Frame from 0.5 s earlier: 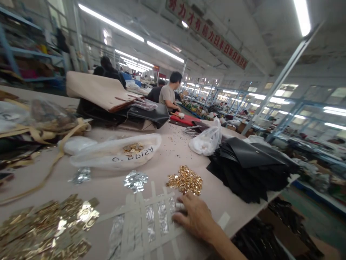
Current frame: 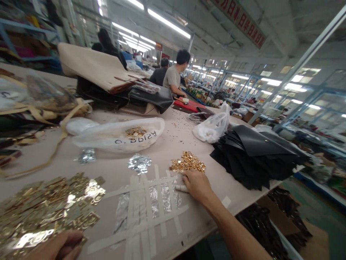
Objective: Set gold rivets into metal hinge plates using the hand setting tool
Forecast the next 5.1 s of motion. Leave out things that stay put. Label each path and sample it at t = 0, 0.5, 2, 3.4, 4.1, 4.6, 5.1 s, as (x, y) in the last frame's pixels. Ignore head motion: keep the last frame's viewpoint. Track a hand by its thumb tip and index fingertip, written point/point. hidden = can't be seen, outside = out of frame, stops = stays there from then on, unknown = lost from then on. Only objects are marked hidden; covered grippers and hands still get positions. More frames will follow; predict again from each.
gold metal hinge plate: hidden hidden (109, 246) (125, 231) (133, 228) (135, 230) (133, 232)
small gold rivet: hidden hidden (111, 245) (128, 228) hidden hidden hidden
right hand: (185, 177)/(183, 176) (170, 171)/(170, 174) (115, 246)/(110, 248) (139, 226)/(134, 232) (153, 179)/(148, 179) (147, 172)/(144, 170) (141, 173)/(135, 174)

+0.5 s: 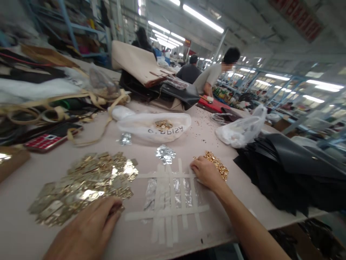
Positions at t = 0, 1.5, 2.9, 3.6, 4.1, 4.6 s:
gold metal hinge plate: hidden (144, 217) (155, 209) (161, 209) (161, 211) (160, 212)
small gold rivet: hidden (146, 217) (158, 207) hidden hidden hidden
right hand: (193, 166)/(192, 168) (149, 219)/(145, 219) (166, 208)/(162, 212) (178, 170)/(174, 169) (173, 162)/(169, 160) (167, 162)/(162, 161)

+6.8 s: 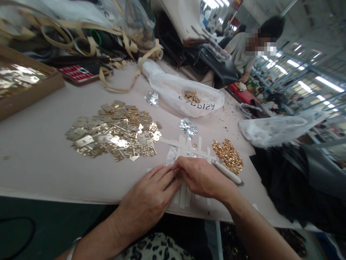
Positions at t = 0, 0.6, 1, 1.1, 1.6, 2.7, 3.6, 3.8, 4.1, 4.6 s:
white tape-wrapped hand setting tool: (228, 173) (228, 173) (228, 173) (228, 173) (228, 173) (228, 173) (228, 173) (224, 168) (244, 167) (203, 171)
right hand: (183, 173)/(177, 172) (197, 168)/(192, 166) (195, 177)/(191, 175) (189, 178)/(185, 175) (186, 181)/(180, 178) (184, 174)/(179, 174) (217, 166)/(217, 159) (219, 168)/(218, 163) (254, 161)/(248, 154) (226, 151)/(222, 167)

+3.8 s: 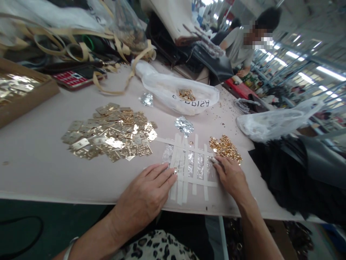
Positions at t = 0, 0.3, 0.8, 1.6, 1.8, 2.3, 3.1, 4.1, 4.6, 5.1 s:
white tape-wrapped hand setting tool: (221, 164) (238, 162) (195, 166) (186, 156) (189, 161) (177, 156) (213, 175) (200, 176) (196, 171) (229, 190)
gold metal hinge plate: (176, 171) (175, 171) (175, 172) (173, 173) (174, 172) (172, 170) hidden (178, 181) stops
left hand: (169, 186)/(177, 178) (167, 186)/(178, 179) (167, 188)/(177, 179) (169, 190)/(177, 181) (168, 188)/(176, 181) (170, 190)/(177, 179) (168, 178)/(180, 175) (173, 200)/(180, 190) (171, 197)/(178, 191) (168, 198)/(168, 204)
right hand: (216, 164)/(215, 160) (247, 155)/(242, 149) (219, 147)/(217, 163) (205, 151)/(206, 171) (212, 149)/(211, 169) (185, 158)/(188, 179) (214, 160)/(217, 183) (219, 159)/(219, 172) (210, 161)/(211, 182) (222, 170)/(221, 197)

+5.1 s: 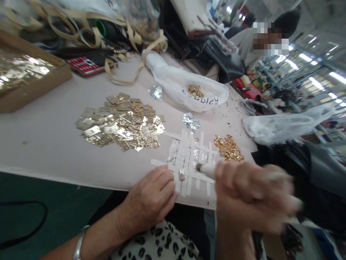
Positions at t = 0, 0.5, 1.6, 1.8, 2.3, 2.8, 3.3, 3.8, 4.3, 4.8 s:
white tape-wrapped hand setting tool: (243, 185) (211, 182) (224, 175) stops
gold metal hinge plate: hidden hidden hidden hidden (158, 144) (161, 149) (177, 164) (182, 167) (182, 163) (181, 163)
left hand: (173, 190)/(173, 196) (179, 179)/(183, 168) (160, 102)/(158, 103) (150, 130)/(153, 130) (153, 142)/(156, 146) (162, 149)/(156, 151) (179, 167)/(177, 161) (177, 171)/(182, 168) (175, 164)/(180, 168) (177, 168)/(180, 170)
right hand: (234, 167)/(230, 192) (196, 178)/(203, 179) (200, 142)/(196, 140) (200, 143)/(196, 142) (185, 165)/(180, 165) (178, 172)/(176, 168) (182, 169)/(177, 168) (185, 169)/(184, 168) (196, 150)/(192, 146) (192, 147)/(191, 150)

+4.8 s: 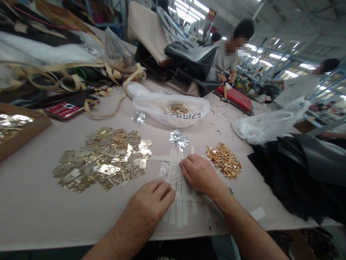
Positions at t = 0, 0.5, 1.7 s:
left hand: (168, 196)/(173, 195) (163, 197)/(169, 194) (157, 205)/(171, 197)
right hand: (183, 165)/(183, 169) (178, 183)/(178, 189) (173, 186)/(172, 186)

